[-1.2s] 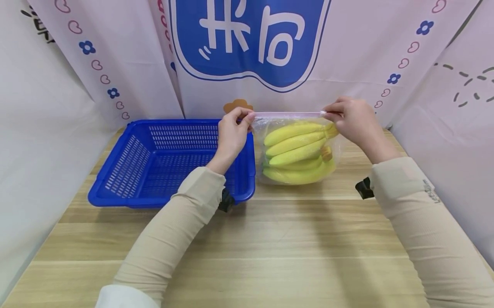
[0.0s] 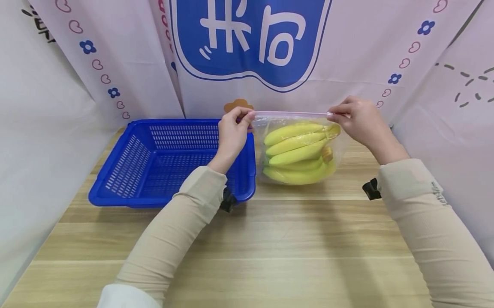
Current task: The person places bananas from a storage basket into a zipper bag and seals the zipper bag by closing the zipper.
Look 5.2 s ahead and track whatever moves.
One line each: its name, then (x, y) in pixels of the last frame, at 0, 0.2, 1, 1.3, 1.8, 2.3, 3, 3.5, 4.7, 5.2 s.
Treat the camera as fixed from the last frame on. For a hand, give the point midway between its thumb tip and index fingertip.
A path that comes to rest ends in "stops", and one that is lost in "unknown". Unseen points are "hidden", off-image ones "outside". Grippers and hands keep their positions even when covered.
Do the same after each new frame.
left hand: (247, 112) (247, 113) (244, 113) (244, 113) (242, 114) (243, 113) (259, 127) (264, 135) (268, 142) (269, 143)
right hand: (321, 115) (325, 115) (332, 113) (336, 113) (346, 112) (350, 114) (341, 124) (333, 128) (315, 153) (314, 154)

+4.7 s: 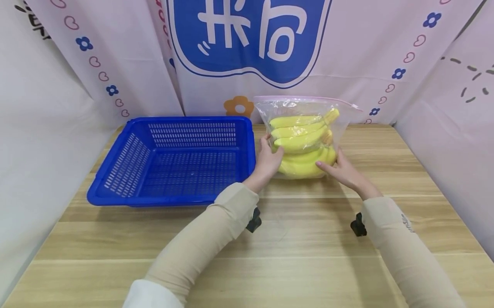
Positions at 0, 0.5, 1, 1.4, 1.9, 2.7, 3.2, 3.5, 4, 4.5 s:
clear zipper bag of bananas: (303, 139) (302, 137) (302, 140) (302, 144) (311, 147) (315, 148) stops
left hand: (269, 140) (269, 141) (268, 142) (272, 144) (282, 148) stops
right hand: (317, 151) (315, 151) (318, 149) (322, 142) (333, 139) stops

